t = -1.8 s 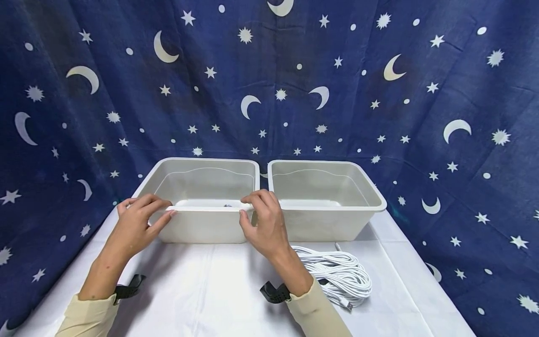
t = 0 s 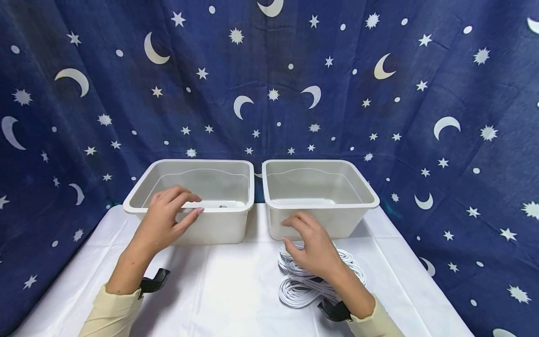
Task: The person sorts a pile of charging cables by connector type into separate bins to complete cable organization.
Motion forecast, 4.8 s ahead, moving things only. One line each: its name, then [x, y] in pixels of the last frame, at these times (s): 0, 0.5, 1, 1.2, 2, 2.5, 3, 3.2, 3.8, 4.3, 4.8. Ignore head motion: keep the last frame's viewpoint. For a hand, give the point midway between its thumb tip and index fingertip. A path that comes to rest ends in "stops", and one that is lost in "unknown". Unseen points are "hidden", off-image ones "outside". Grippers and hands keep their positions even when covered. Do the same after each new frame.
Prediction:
coiled white charging cable: [312, 252] [312, 252] [312, 252] [312, 252] [310, 247] [309, 245] [316, 237] [318, 234] [328, 220] [324, 207] [325, 199]
left hand: [201, 208] [239, 202] [273, 202] [282, 203] [283, 207] stops
right hand: [285, 233] [304, 233] [312, 237] [311, 243] [315, 255] [315, 252] [317, 245] [318, 241] [326, 228] [329, 216] [331, 208]

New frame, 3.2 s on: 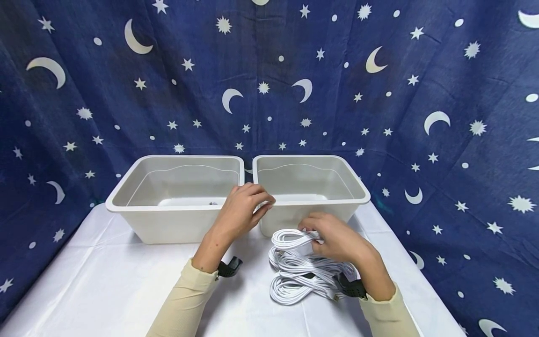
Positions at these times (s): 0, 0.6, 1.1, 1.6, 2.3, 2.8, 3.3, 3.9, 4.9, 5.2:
coiled white charging cable: [303, 240] [311, 227] [308, 213] [308, 204] [316, 195] [312, 197] hidden hidden hidden hidden
right hand: [309, 238] [317, 225] [320, 213] [322, 205] [323, 192] [324, 190] [322, 196] [317, 209] [313, 258] [313, 268]

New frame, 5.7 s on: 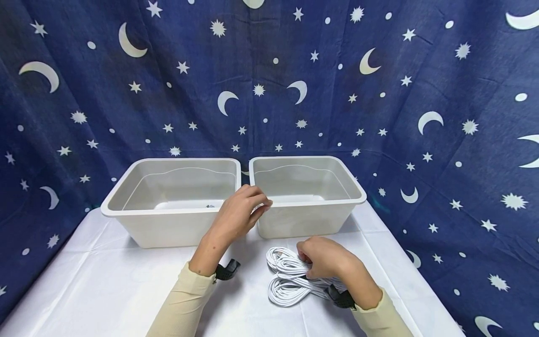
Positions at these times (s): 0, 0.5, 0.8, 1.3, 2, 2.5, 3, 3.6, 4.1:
coiled white charging cable: [299, 265] [298, 264] [300, 262] [304, 255] [310, 229] [314, 206] [311, 193] hidden hidden
right hand: [312, 270] [312, 269] [313, 266] [316, 255] [319, 230] [322, 208] [319, 192] [317, 194] [316, 200]

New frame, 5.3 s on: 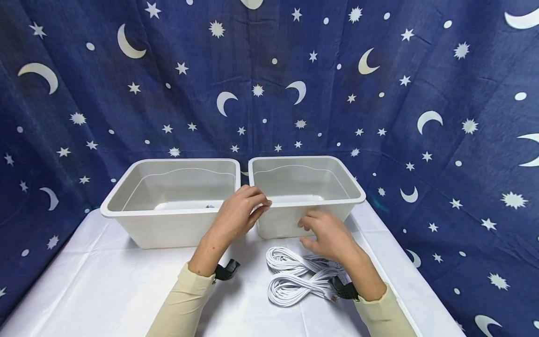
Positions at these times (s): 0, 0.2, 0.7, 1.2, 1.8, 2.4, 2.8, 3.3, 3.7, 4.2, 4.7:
coiled white charging cable: [299, 264] [299, 264] [299, 264] [297, 262] [297, 256] [299, 246] [302, 239] [305, 230] [306, 222] [307, 207] [310, 195]
right hand: [303, 235] [303, 243] [304, 261] [306, 265] [307, 260] [308, 248] [310, 239] [314, 228] [313, 218] [314, 203] [316, 191]

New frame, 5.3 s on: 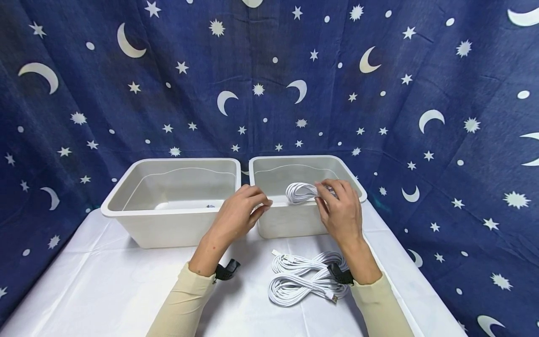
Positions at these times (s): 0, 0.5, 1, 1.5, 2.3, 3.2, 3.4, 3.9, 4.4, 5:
coiled white charging cable: [304, 282] [304, 282] [304, 282] [304, 282] [304, 282] [304, 282] [302, 285] [302, 284] [302, 277] [301, 270]
right hand: [318, 190] [320, 193] [317, 199] [315, 215] [311, 256] [311, 287] [313, 287] [315, 285] [315, 278] [308, 269]

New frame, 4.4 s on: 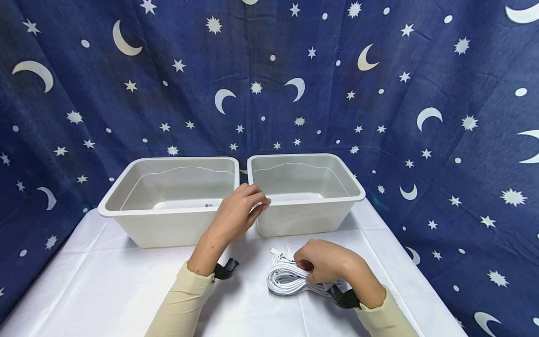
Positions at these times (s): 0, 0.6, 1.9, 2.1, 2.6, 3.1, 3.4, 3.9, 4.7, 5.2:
coiled white charging cable: [300, 275] [299, 269] [298, 223] [300, 215] [304, 198] [308, 195] [306, 195] hidden hidden hidden
right hand: [313, 276] [307, 267] [307, 221] [311, 213] [317, 195] [317, 192] [316, 193] [316, 195] [311, 209] [309, 228]

